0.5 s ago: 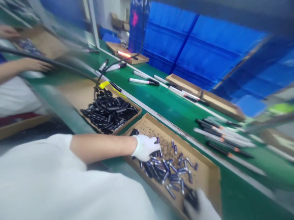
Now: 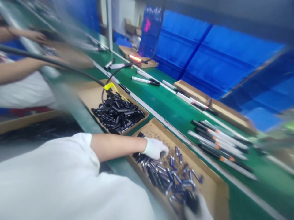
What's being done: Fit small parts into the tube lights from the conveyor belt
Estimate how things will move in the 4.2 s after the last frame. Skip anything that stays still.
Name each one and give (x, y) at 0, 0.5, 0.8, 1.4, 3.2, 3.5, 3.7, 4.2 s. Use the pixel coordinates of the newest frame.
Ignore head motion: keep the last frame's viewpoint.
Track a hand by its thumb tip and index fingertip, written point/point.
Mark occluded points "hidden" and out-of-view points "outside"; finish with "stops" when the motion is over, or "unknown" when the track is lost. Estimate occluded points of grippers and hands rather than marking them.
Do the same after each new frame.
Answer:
bunch of small black plastic parts: hidden hidden (147, 113) (171, 156) (169, 161) (173, 177) (174, 178) hidden
left hand: (158, 158)/(162, 159) (130, 110)/(136, 107) (117, 105)/(121, 100) (147, 148)/(154, 137) (150, 142)/(151, 138) (154, 148)/(155, 144) (152, 144)/(153, 141) (152, 149)/(153, 147)

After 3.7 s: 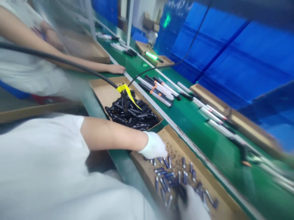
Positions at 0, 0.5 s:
left hand: (163, 152)/(164, 148) (163, 157)/(164, 155)

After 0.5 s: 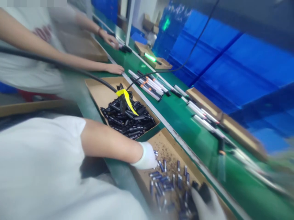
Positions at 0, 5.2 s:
left hand: (159, 161)/(160, 158) (194, 162)/(193, 156)

